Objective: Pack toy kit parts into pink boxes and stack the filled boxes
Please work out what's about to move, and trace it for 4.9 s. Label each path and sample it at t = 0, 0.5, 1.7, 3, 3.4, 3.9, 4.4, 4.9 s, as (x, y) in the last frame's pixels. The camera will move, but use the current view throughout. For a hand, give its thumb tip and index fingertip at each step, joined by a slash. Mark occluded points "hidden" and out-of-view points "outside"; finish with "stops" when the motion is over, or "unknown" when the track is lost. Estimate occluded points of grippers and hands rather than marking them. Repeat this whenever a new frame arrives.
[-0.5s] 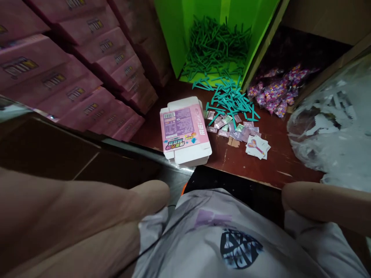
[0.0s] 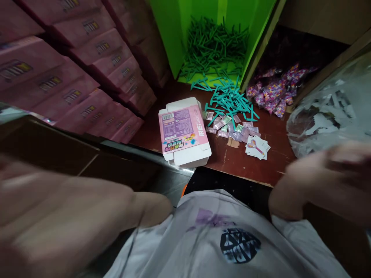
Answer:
pink toy kit box: (183, 132) (185, 132) (234, 188) (230, 192) (235, 190) stops
white instruction card: (257, 148) (257, 148) (257, 148) (257, 146) (261, 147) (247, 165) hidden hidden

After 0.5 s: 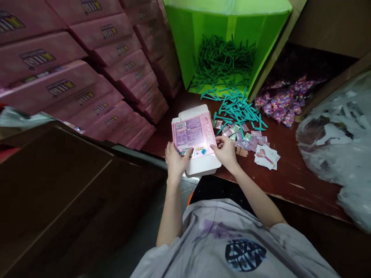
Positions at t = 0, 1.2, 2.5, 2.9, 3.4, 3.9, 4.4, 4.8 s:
pink toy kit box: (195, 139) (245, 198) (240, 202) (245, 200) stops
white instruction card: (266, 157) (266, 157) (267, 155) (272, 156) (258, 174) hidden hidden hidden
white plastic mesh shape: hidden hidden hidden hidden hidden hidden (279, 108) (290, 111)
left hand: (191, 148)/(176, 141) (250, 172)/(246, 171) (267, 241)/(265, 238) (249, 157)/(257, 153) (242, 150)/(245, 150) (261, 151)/(263, 149) (244, 125)/(246, 122) (262, 160)/(263, 156)
right hand: (212, 145)/(213, 141) (269, 178)/(264, 177) (273, 156)/(286, 143) (277, 155)/(281, 154) (266, 172)/(268, 170) unknown

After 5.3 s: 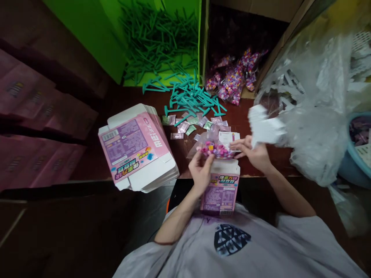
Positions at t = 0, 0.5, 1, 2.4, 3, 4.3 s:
pink toy kit box: (220, 191) (220, 191) (220, 191) (222, 195) (221, 202) (222, 216)
white plastic mesh shape: (266, 128) (231, 170) (231, 170) hidden hidden hidden
small bag of colorful beads: (212, 147) (204, 149) (216, 165) (217, 183) hidden hidden
left hand: (211, 155)/(210, 150) (204, 154)/(192, 145) (209, 163)/(210, 156) (215, 183)/(209, 158) (212, 190)/(216, 186) (222, 217)/(218, 209)
right hand: (240, 143)/(248, 147) (238, 146)/(240, 152) (236, 165)/(234, 164) (230, 175)/(228, 168) (230, 188)/(229, 186) (234, 220)/(233, 216)

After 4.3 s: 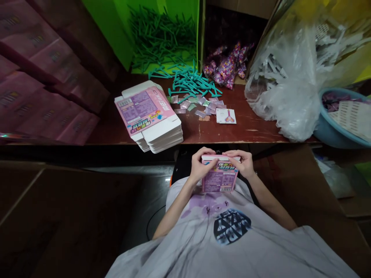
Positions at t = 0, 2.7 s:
right hand: (228, 158)/(227, 157) (281, 88)/(300, 79)

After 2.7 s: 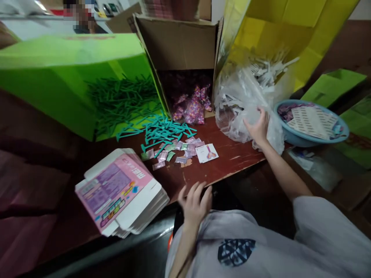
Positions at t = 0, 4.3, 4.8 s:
large clear bag of white mesh shapes: (249, 104) (250, 125) (250, 126)

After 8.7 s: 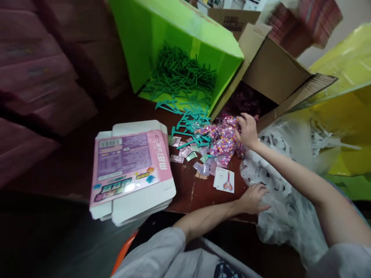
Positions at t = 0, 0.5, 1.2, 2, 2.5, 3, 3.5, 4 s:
pink toy kit box: (131, 168) (131, 168) (131, 168) (106, 174) (190, 200) (197, 268) (199, 257) (204, 270)
large clear bag of white mesh shapes: (284, 185) (274, 204) stops
bunch of bead bags: (225, 135) (233, 136) stops
handful of teal toy hammers: hidden (171, 82) (184, 112) (194, 118) stops
left hand: (272, 208)/(269, 193) (208, 185)/(205, 177) (207, 182)/(207, 177) (67, 198)/(57, 196) (121, 260)/(149, 228) (176, 262)/(192, 242) (202, 229)/(202, 220) (207, 241)/(206, 240)
right hand: (235, 129)/(235, 117) (164, 84)/(165, 77) (169, 101)/(174, 97) (189, 174)/(190, 165) (185, 258)/(188, 233) (215, 253)/(214, 234) (224, 232)/(222, 224) (238, 212)/(228, 212)

